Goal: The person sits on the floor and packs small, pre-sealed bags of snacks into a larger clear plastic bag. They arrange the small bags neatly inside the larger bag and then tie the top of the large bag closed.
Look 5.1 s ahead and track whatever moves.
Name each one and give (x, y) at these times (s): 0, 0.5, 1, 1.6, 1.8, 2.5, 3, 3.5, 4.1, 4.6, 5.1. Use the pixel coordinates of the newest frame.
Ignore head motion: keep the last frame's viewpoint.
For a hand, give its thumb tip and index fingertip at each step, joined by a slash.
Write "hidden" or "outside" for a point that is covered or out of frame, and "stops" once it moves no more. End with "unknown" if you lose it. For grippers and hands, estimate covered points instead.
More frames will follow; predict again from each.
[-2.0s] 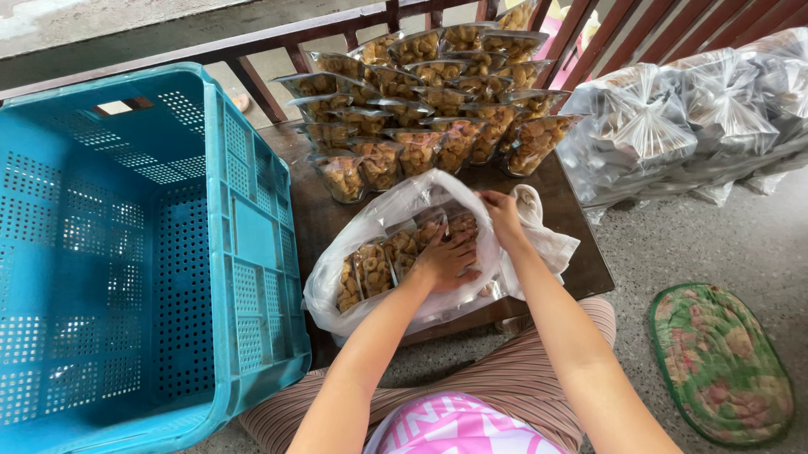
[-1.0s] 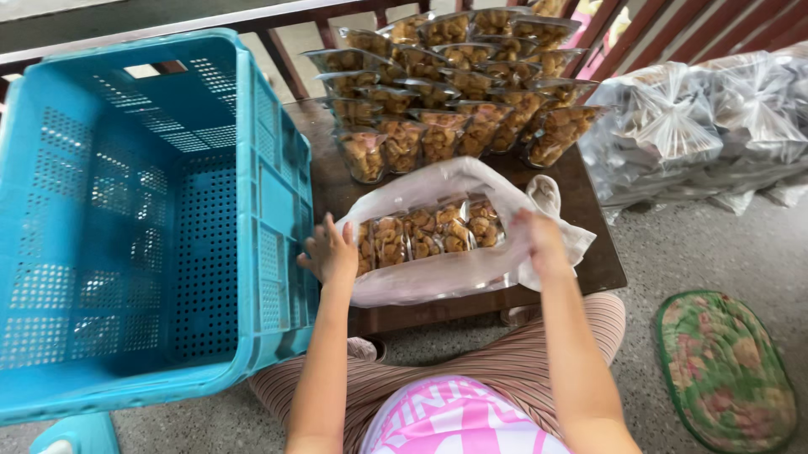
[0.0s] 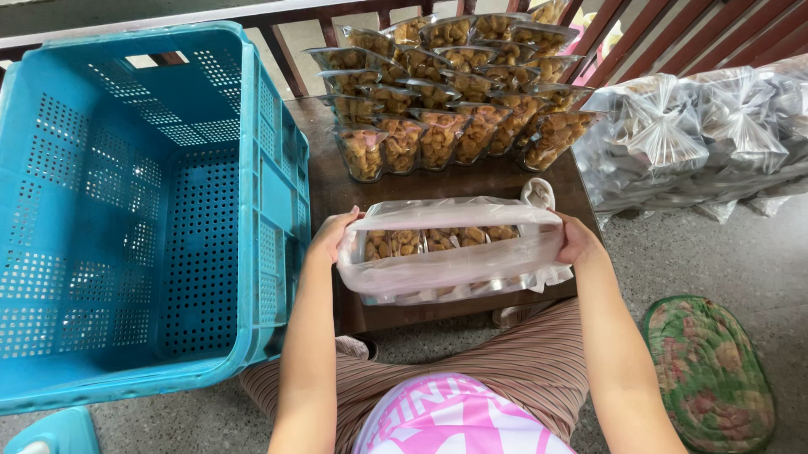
large translucent plastic bag: (449, 251) (450, 247) (451, 249) (448, 244) (448, 254) (446, 249) (441, 251) (440, 250) (431, 259) stops
clear snack pouch: (554, 139) (554, 139) (554, 139) (554, 139) (554, 139) (554, 139) (554, 139) (554, 139) (548, 139) (562, 163) (433, 246)
left hand: (358, 207)/(368, 217) (360, 269)/(362, 270) (349, 297)/(354, 273) (362, 212)/(360, 218) (346, 217)/(348, 230) (335, 226)/(341, 231) (344, 259)/(347, 257) (340, 262)/(343, 257) (386, 263)/(387, 249) (405, 258)/(399, 241) (376, 277)/(353, 227)
right hand: (551, 206)/(537, 213) (554, 245)/(549, 248) (548, 263)/(542, 254) (543, 209)/(534, 218) (551, 205)/(551, 224) (547, 205)/(549, 201) (385, 321)/(366, 282) (378, 312)/(373, 276) (549, 146)/(564, 103) (597, 162)/(602, 161) (469, 256)/(462, 256)

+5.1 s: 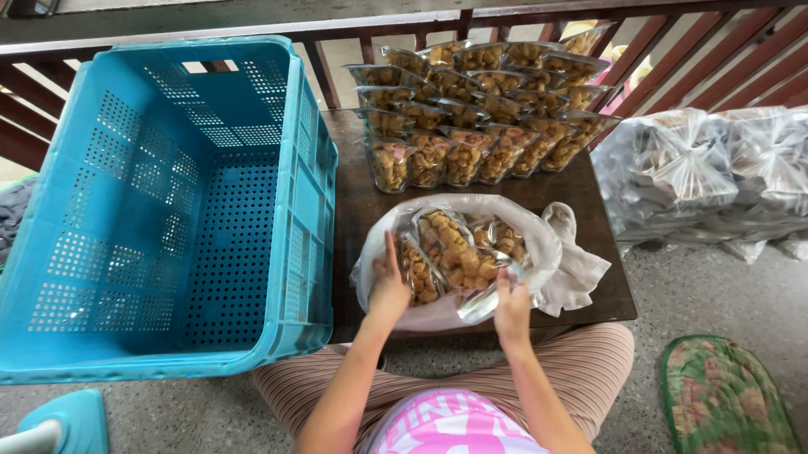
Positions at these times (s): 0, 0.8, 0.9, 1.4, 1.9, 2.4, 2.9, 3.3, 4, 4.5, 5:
clear snack pouch: (460, 259) (416, 261) (415, 258) (414, 257) (414, 265) (423, 263) stops
clear snack pouch: (390, 166) (390, 166) (390, 166) (419, 176) (485, 257) (455, 263) (448, 250) (451, 253) (461, 252) stops
clear snack pouch: (427, 160) (427, 160) (427, 160) (427, 160) (427, 160) (427, 160) (433, 162) (482, 173) (499, 259) (491, 258) (494, 251)
left hand: (402, 285)/(385, 234) (444, 266)/(426, 230) (441, 266)/(425, 230) (437, 260)/(423, 226) (445, 257)/(433, 223) (477, 257)/(465, 226) (476, 256)/(467, 226) (477, 253)/(467, 223) (499, 258)/(485, 221) (515, 274)/(511, 242) (514, 270)/(513, 238)
right hand: (497, 270)/(489, 270) (438, 212)/(444, 198) (412, 164)/(417, 141) (448, 153)/(454, 147) (507, 307)/(530, 282) (465, 330)/(468, 297) (444, 156)/(448, 130) (531, 183)/(535, 182) (495, 314)/(524, 277) (514, 335)/(519, 322) (521, 224)/(506, 197)

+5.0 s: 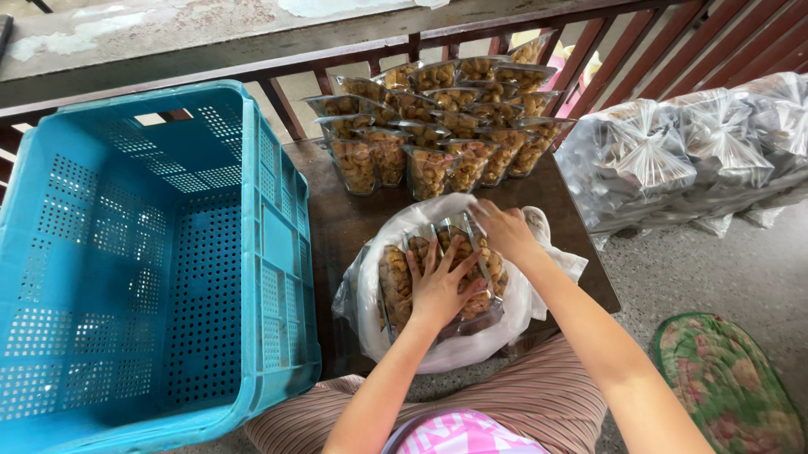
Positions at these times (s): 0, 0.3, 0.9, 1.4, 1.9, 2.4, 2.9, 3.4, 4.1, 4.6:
clear snack pouch: (429, 173) (429, 173) (465, 176) (533, 298) (495, 263) (486, 255) (492, 252) (497, 253) (506, 256) (506, 256)
clear snack pouch: (466, 165) (466, 165) (466, 165) (466, 165) (466, 165) (466, 165) (466, 165) (466, 165) (470, 167) (430, 222)
left hand: (485, 284)/(480, 251) (485, 283)/(480, 251) (483, 281)/(479, 250) (480, 280)/(473, 244) (463, 220)/(464, 203) (494, 198)/(494, 198) (521, 289)/(527, 274) (498, 286)/(529, 258) (391, 258)/(397, 237) (394, 227)/(396, 197)
right hand: (488, 234)/(470, 210) (484, 189)/(480, 180) (511, 177)/(513, 172) (542, 361)/(578, 316) (512, 323)/(536, 292) (508, 321)/(522, 282) (522, 304)/(512, 289) (525, 307)/(533, 299) (484, 141)/(479, 133) (477, 292)/(503, 231)

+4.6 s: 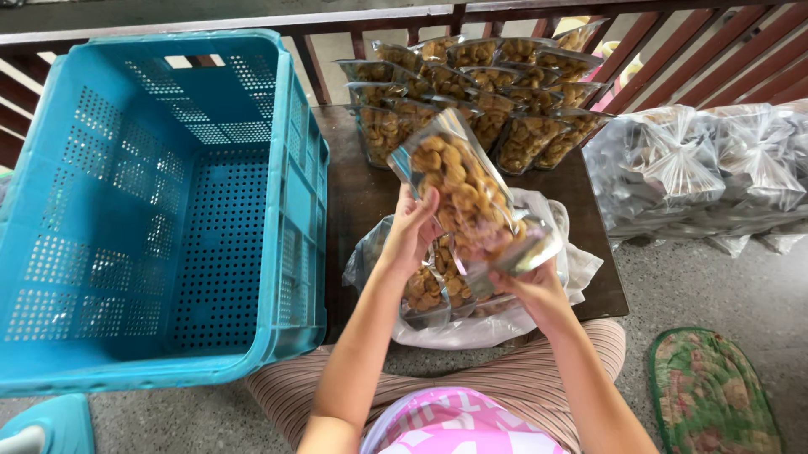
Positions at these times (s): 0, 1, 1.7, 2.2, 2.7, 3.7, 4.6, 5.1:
clear snack pouch: (465, 195) (382, 269) (376, 281) (383, 274) stops
clear snack pouch: (380, 135) (380, 135) (380, 135) (380, 135) (388, 131) (498, 226) (424, 255) (426, 254)
left hand: (431, 194)/(432, 168) (366, 221)/(365, 224) (373, 227)/(366, 226) (378, 227)/(360, 224) (394, 139)/(395, 106) (414, 221)/(409, 215) (439, 226)/(435, 203) (444, 232)/(439, 201)
right hand: (505, 268)/(537, 212) (379, 307)/(393, 258) (376, 288)/(376, 245) (393, 249)/(409, 219) (421, 235)/(423, 219) (480, 263)/(494, 239) (447, 228)/(435, 213) (538, 136)/(538, 128)

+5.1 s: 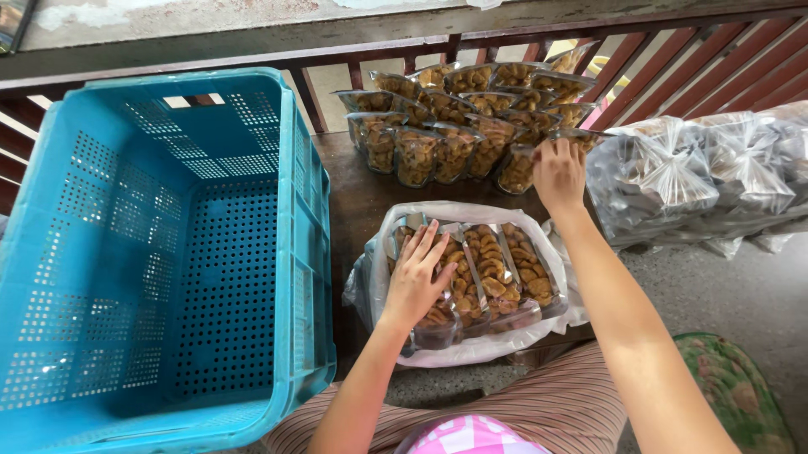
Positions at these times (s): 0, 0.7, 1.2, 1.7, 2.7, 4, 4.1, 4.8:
clear snack pouch: (433, 284) (433, 281) (449, 292) (443, 274) (420, 274) stops
clear snack pouch: (520, 168) (532, 181) (629, 184) (522, 296) (464, 274) (456, 263) (453, 257) (452, 254)
left hand: (453, 264)/(446, 233) (421, 302)/(460, 279) (441, 308)/(488, 291) (440, 245)/(411, 225) (444, 288)/(413, 253) (483, 292)/(451, 244) (479, 290)/(458, 247) (475, 288)/(460, 249)
right hand: (538, 158)/(539, 151) (562, 184)/(545, 160) (709, 166)/(702, 169) (560, 228)/(545, 231) (470, 212)/(465, 207) (487, 176)/(481, 172) (486, 155)/(486, 143) (546, 123)/(546, 118)

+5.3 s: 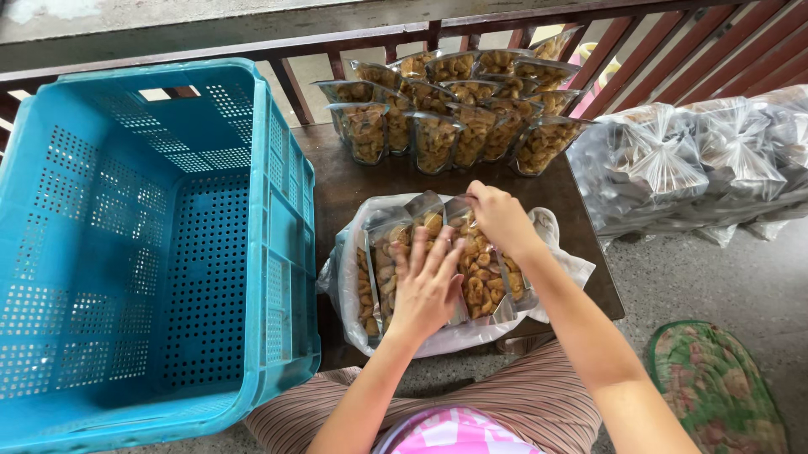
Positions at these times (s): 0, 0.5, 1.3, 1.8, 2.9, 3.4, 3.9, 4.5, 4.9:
clear snack pouch: (480, 262) (477, 247) (474, 246) (462, 255) (462, 255) (462, 255) (462, 255) (462, 255) hidden
clear snack pouch: (545, 145) (546, 144) (528, 272) (521, 248) (516, 259) (503, 267) (486, 273) stops
clear snack pouch: (433, 144) (433, 144) (433, 144) (433, 144) (433, 144) (433, 144) (427, 144) (498, 139) (410, 260)
left hand: (466, 279)/(462, 241) (496, 303)/(493, 260) (483, 287)/(487, 251) (528, 327)/(555, 285) (503, 333)/(533, 306) (492, 307)/(503, 279) (445, 306)/(427, 256) (420, 257)/(383, 194) (373, 259)/(382, 233)
right hand: (470, 198)/(472, 196) (568, 145)/(592, 112) (520, 199)/(526, 196) (529, 191)/(512, 205) (541, 230)/(529, 238) (522, 186)/(525, 179) (441, 124)/(447, 117) (554, 81)/(568, 70) (404, 291)/(421, 233)

